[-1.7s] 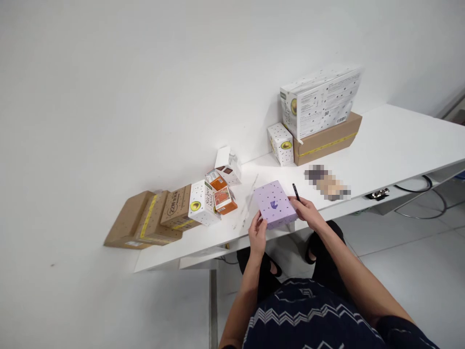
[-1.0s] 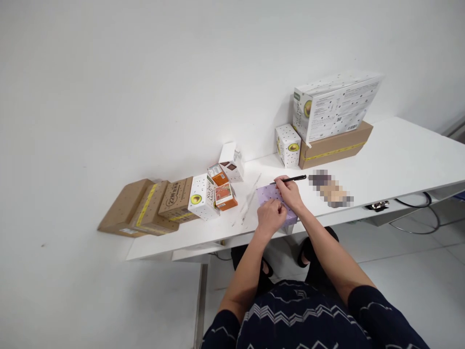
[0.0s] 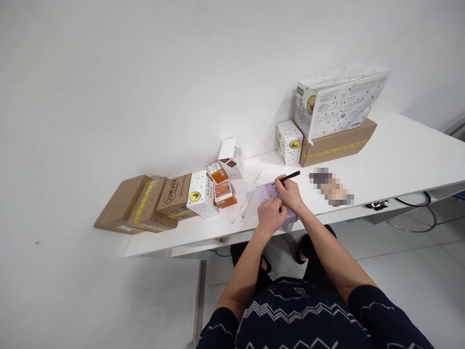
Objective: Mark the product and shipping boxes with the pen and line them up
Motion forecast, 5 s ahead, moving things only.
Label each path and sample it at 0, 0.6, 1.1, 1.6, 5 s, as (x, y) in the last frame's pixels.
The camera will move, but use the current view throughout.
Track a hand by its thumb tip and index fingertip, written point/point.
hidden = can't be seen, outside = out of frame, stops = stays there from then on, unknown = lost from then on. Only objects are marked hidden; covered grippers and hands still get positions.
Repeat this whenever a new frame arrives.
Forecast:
black pen: (287, 177) (288, 177) (294, 183) (292, 190) (292, 190)
smartphone with patterned case: (331, 186) (331, 186) (331, 186) (330, 185) (296, 192)
right hand: (276, 180)/(275, 185) (277, 179)/(277, 186) (291, 189)/(295, 191) (314, 187)/(325, 181) (308, 185)/(286, 181)

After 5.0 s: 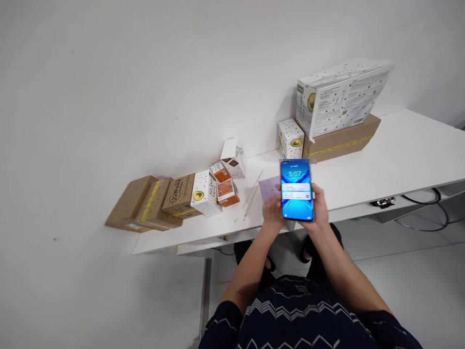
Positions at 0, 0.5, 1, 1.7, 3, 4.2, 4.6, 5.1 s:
purple dotted box: (271, 190) (279, 194) (259, 189) (244, 184) stops
black pen: (294, 189) (294, 189) (294, 189) (294, 189) (314, 176) (327, 187) (319, 194) (293, 200)
smartphone with patterned case: (296, 190) (334, 181) (335, 184) stops
small white avocado Super Meal box: (291, 139) (291, 139) (291, 139) (291, 139) (291, 181) (294, 196) (292, 194) (277, 189)
left hand: (287, 201)/(285, 200) (300, 207)/(288, 197) (277, 197)/(273, 188) (279, 165)/(279, 154) (272, 175)/(273, 167) (270, 210)/(273, 202) (274, 209)/(276, 202) (284, 212)/(285, 202)
right hand: (308, 183)/(286, 179) (327, 186)/(333, 176) (323, 184)/(326, 178) (309, 187)/(307, 191) (314, 184)/(315, 187) (318, 196)/(315, 192) (311, 198)/(313, 195) (287, 205)/(287, 206)

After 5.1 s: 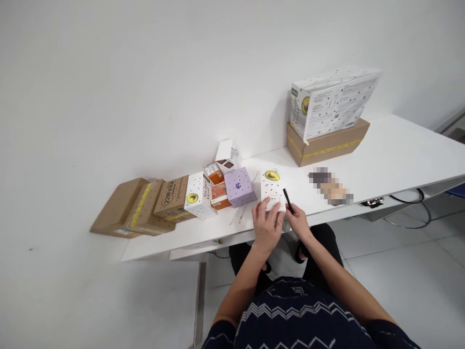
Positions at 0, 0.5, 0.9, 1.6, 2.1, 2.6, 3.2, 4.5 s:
black pen: (288, 202) (322, 193) (313, 201) (305, 196) (311, 179) (297, 179) (293, 180) (298, 192)
small white avocado Super Meal box: (272, 191) (294, 191) (289, 195) (279, 189) (278, 186) (274, 184) (274, 184) (278, 187)
left hand: (280, 214)/(281, 204) (299, 222)/(301, 209) (278, 217)/(272, 205) (282, 214)/(287, 202) (286, 208)/(283, 198) stops
right hand: (283, 207)/(283, 207) (320, 200)/(315, 197) (308, 203)/(305, 205) (301, 201)/(297, 204) (295, 178)/(291, 176) (283, 182)/(282, 186) (281, 182)/(280, 186) (320, 187)/(328, 181)

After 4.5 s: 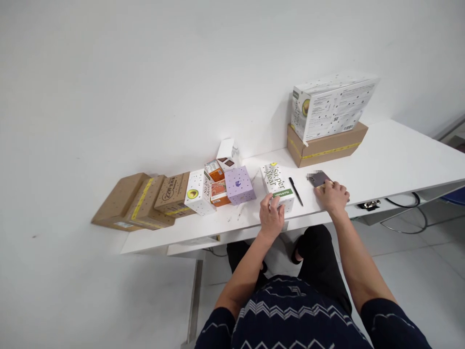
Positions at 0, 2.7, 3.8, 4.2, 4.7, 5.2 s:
smartphone with patterned case: (325, 185) (306, 200) (332, 188) stops
small white avocado Super Meal box: (277, 185) (274, 182) (265, 190) (247, 184) (223, 182) (223, 182)
large white avocado Super Meal box: (333, 107) (333, 107) (333, 107) (333, 107) (333, 107) (314, 126)
left hand: (282, 206)/(279, 197) (283, 206)/(278, 197) (274, 206)/(258, 196) (242, 205)/(230, 197) (239, 205)/(239, 198) (272, 196)/(275, 189)
right hand: (318, 188)/(326, 182) (317, 191)/(294, 188) (282, 201)/(280, 200) (270, 195)/(269, 188) (281, 165)/(280, 162) unknown

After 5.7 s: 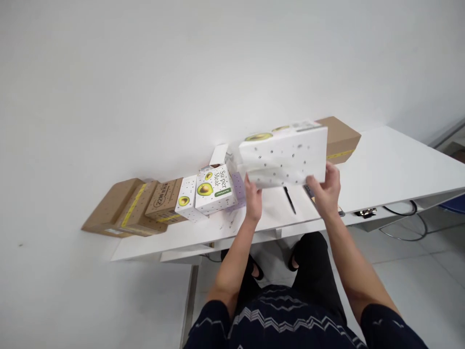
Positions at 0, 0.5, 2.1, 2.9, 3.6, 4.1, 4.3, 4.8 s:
black pen: (289, 199) hidden hidden hidden (354, 183) (285, 183) stops
large white avocado Super Meal box: (284, 156) (274, 210) (270, 207) (269, 204) (279, 202) (275, 198) stops
left hand: (251, 182)/(250, 169) (247, 243)/(241, 230) (249, 238)/(244, 225) (256, 227)/(247, 214) (266, 225)/(262, 210) (274, 216)/(274, 208) (273, 217)/(274, 208) (278, 218)/(275, 208)
right hand: (310, 177)/(321, 162) (301, 234)/(305, 222) (299, 230)/(297, 220) (295, 207)/(293, 202) (318, 177)/(321, 177) (271, 186)/(272, 188) stops

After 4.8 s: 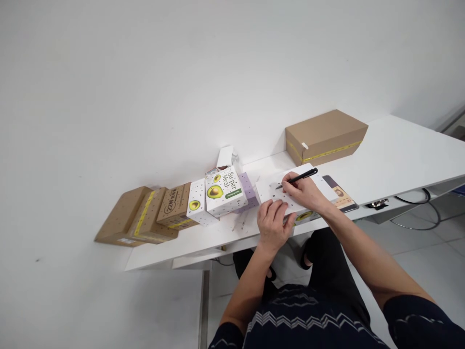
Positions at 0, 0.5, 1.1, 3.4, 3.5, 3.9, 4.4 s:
black pen: (298, 178) (324, 179) hidden hidden hidden hidden (314, 206)
smartphone with patterned case: (339, 195) (336, 192) (334, 189) (281, 206) (297, 201) (349, 181) (340, 189)
large white avocado Super Meal box: (294, 194) (287, 193) (287, 194) (299, 185) (276, 190) (288, 192) (283, 184)
left hand: (293, 215)/(290, 204) (282, 207)/(278, 201) (283, 207)/(279, 201) (289, 203)/(286, 195) (289, 203)/(282, 196) (291, 212)/(286, 194) (281, 203)/(280, 186)
right hand: (283, 183)/(284, 188) (322, 186)/(325, 190) (326, 194)/(332, 187) (294, 194)/(269, 191) (310, 191)/(283, 185) (342, 186)/(350, 175) (314, 192)/(314, 189)

